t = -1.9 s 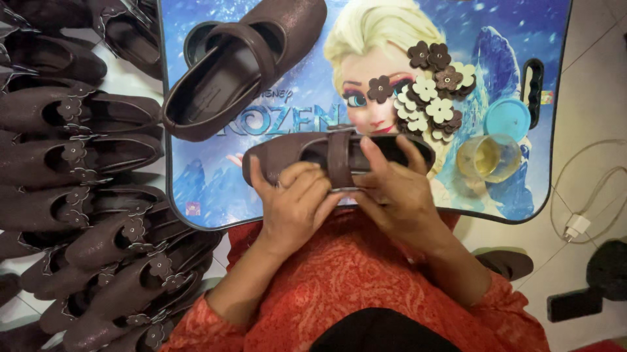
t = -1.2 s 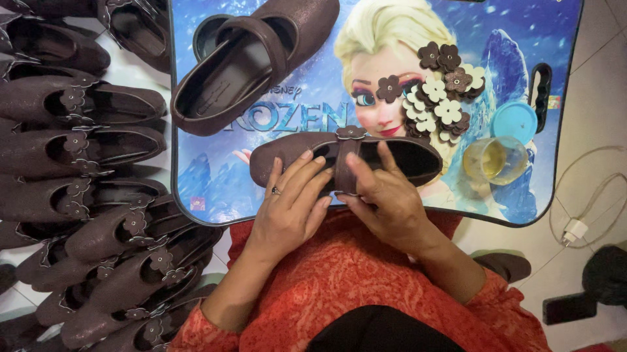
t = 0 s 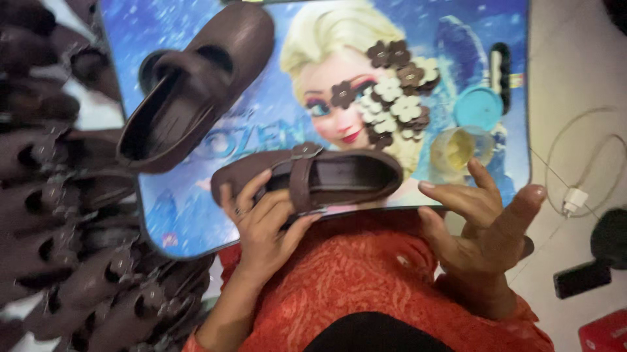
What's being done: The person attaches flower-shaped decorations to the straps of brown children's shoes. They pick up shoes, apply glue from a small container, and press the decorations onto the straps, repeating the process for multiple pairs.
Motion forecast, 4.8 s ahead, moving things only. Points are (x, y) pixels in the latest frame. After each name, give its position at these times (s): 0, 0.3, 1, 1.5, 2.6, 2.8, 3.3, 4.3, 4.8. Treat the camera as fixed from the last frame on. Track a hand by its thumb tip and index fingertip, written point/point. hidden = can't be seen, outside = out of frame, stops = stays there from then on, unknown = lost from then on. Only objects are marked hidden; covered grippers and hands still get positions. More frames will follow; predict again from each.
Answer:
brown strap shoe with flowers: (309, 181) (299, 176) (278, 148) (280, 158) stops
brown flower decoration with white back: (410, 74) (410, 74) (414, 69) (415, 166) (365, 181) (363, 183) (371, 178) (371, 206) (372, 220)
left hand: (317, 217)/(302, 211) (307, 213)/(292, 209) (292, 191)/(267, 185) (383, 213)/(376, 172) (367, 182)/(369, 161) (363, 184)/(366, 161) (364, 182)/(369, 157) (358, 209)/(356, 167) (354, 220)/(357, 177)
right hand: (424, 202)/(541, 182) (494, 159)/(612, 130) (409, 75)/(398, 13) (433, 161)/(493, 85) (433, 179)/(464, 158) (437, 194)/(468, 174) (437, 222)/(457, 204) (399, 215)/(388, 202) (421, 218)/(425, 211)

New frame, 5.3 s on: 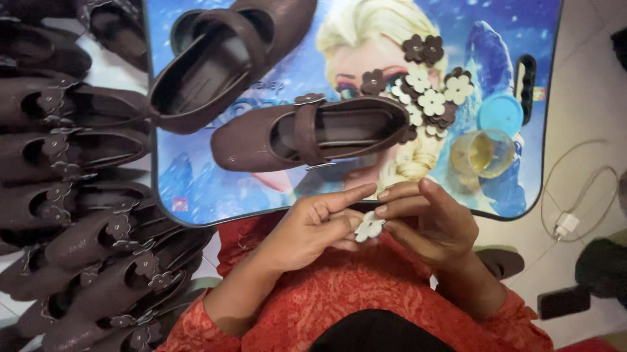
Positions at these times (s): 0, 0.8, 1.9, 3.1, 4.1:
brown flower decoration with white back: (369, 227) (309, 150) (306, 154) (303, 150) (307, 155)
left hand: (352, 219)/(370, 187) (286, 128)/(294, 97) (298, 138)/(296, 89) (304, 152)/(298, 98) (312, 156)/(288, 81)
right hand: (385, 226)/(427, 176) (332, 142)/(340, 68) (329, 144)/(337, 80) (335, 145)/(349, 84) (331, 150)/(342, 81)

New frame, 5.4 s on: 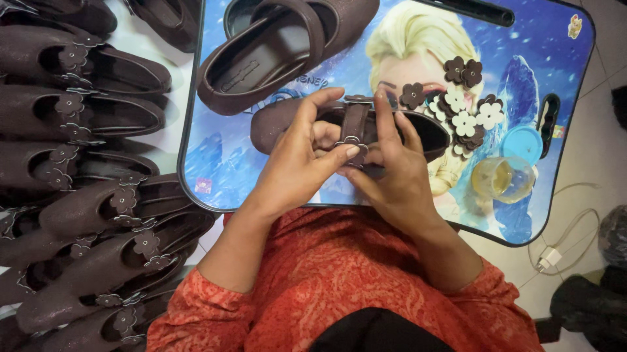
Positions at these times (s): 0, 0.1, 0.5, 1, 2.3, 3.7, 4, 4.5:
brown strap shoe with flowers: (351, 129) (350, 128) (350, 131) (340, 137) (349, 144) stops
brown flower decoration with white back: (352, 153) (351, 151) (350, 152) (339, 154) (347, 160) stops
brown flower decoration with white back: (490, 114) (490, 114) (490, 114) (490, 114) (502, 191) (431, 206) (435, 213) (428, 218)
left hand: (352, 151)/(337, 91) (352, 149)/(339, 94) (351, 153)/(344, 92) (333, 160)/(325, 102) (473, 198)/(487, 179) (427, 207)/(431, 178) (425, 213)/(432, 183) (418, 213)/(423, 175)
right hand: (342, 170)/(385, 91) (343, 172)/(381, 93) (344, 186)/(406, 113) (504, 179)/outside (505, 202)/(589, 167) (479, 246)/(486, 229) (454, 232)/(455, 216) (449, 231)/(449, 214)

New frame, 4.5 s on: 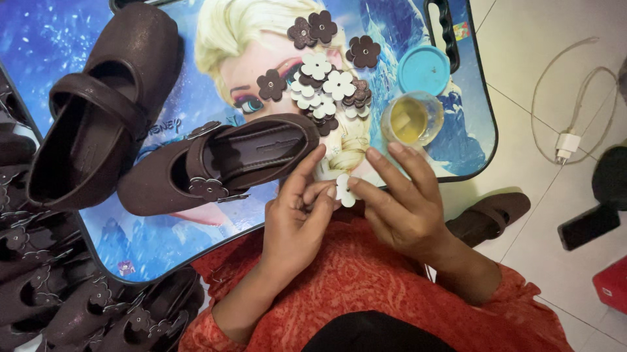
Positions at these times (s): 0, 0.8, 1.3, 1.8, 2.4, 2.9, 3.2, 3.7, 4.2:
brown strap shoe with flowers: (219, 164) (219, 164) (219, 164) (223, 146) (238, 170) (235, 176) stops
brown flower decoration with white back: (208, 190) (208, 190) (208, 190) (226, 172) (251, 211) (243, 208) (243, 206) (250, 199) (249, 197)
brown flower decoration with white back: (346, 190) (338, 217) (243, 148) (214, 131) (217, 165) (215, 172) (215, 171) (223, 168) (227, 168)
left hand: (331, 191)/(320, 148) (318, 215)/(316, 167) (160, 180)/(142, 153) (158, 130)/(165, 96) (192, 198)/(187, 152) (203, 206)/(185, 158) (211, 208)/(184, 157) (231, 211)/(189, 156) (229, 211)/(183, 155)
right hand: (371, 195)/(354, 180) (354, 209)/(347, 202) (265, 144)/(262, 66) (225, 120)/(211, 43) (247, 208)/(220, 128) (236, 210)/(202, 131) (235, 206)/(204, 129) (256, 208)/(240, 125) (259, 206)/(246, 125)

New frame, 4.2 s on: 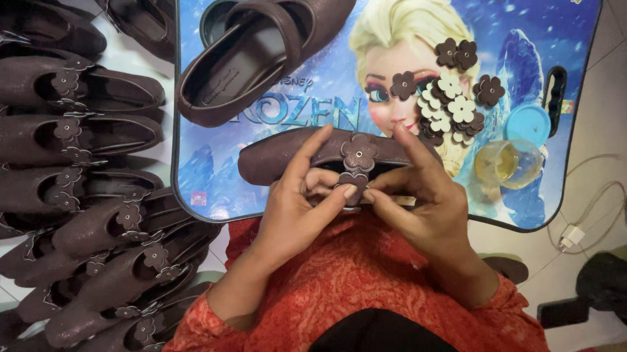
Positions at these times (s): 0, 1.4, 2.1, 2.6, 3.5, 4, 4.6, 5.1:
brown strap shoe with flowers: (339, 162) (339, 159) (340, 155) (355, 156) (349, 147) (353, 152) (353, 154) (349, 156)
brown flower decoration with white back: (353, 186) (349, 182) (347, 170) (354, 174) (355, 165) (352, 173) (351, 174) (343, 176)
brown flower decoration with white back: (359, 154) (356, 151) (351, 143) (371, 145) (371, 144) (371, 142) (368, 143) (358, 145)
left hand: (348, 192)/(324, 127) (349, 186)/(323, 124) (350, 175)/(326, 118) (380, 123)/(363, 62) (355, 169)/(347, 111) (339, 177)/(334, 117) (342, 173)/(336, 121) (343, 169)/(339, 121)
right hand: (372, 197)/(403, 125) (369, 196)/(397, 125) (356, 158)/(362, 132) (401, 164)/(482, 101) (370, 151)/(370, 126) (345, 212)/(410, 160) (342, 199)/(397, 147) (404, 172)/(490, 122)

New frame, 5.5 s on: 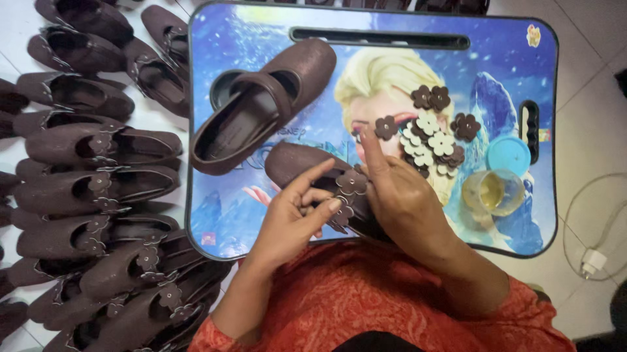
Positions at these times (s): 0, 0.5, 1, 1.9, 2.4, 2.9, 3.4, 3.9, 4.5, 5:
brown strap shoe with flowers: (338, 191) (341, 193) (350, 192) (341, 58) stops
plain brown strap shoe: (265, 106) (265, 106) (259, 105) (236, 139) stops
brown flower decoration with white back: (340, 210) (339, 212) (343, 198) (325, 35) (325, 35) (325, 35) (325, 35) (325, 35) (325, 35) hidden
brown flower decoration with white back: (351, 183) (352, 181) (358, 174) (347, 33) (347, 33) (347, 33) (347, 33) (347, 33) hidden hidden
brown flower decoration with white back: (427, 123) (427, 123) (427, 123) (427, 123) (427, 123) (427, 139) (418, 141) (429, 157) (408, 217) (396, 225)
left hand: (337, 206)/(331, 165) (336, 204)/(326, 160) (240, 159)/(224, 140) (318, 209)/(315, 198) (436, 155)/(438, 136) (436, 146)/(433, 120) (426, 150)/(421, 120) (430, 165)/(432, 131) (401, 220)/(393, 170) (382, 227)/(364, 170)
right hand: (371, 180)/(372, 127) (367, 243)/(379, 189) (421, 273)/(400, 244) (392, 206)/(426, 173) (479, 225)/(517, 203) (457, 217)/(492, 193) (477, 238)/(509, 221) (487, 267)/(499, 247) (432, 232)/(428, 214) (420, 237)/(412, 219)

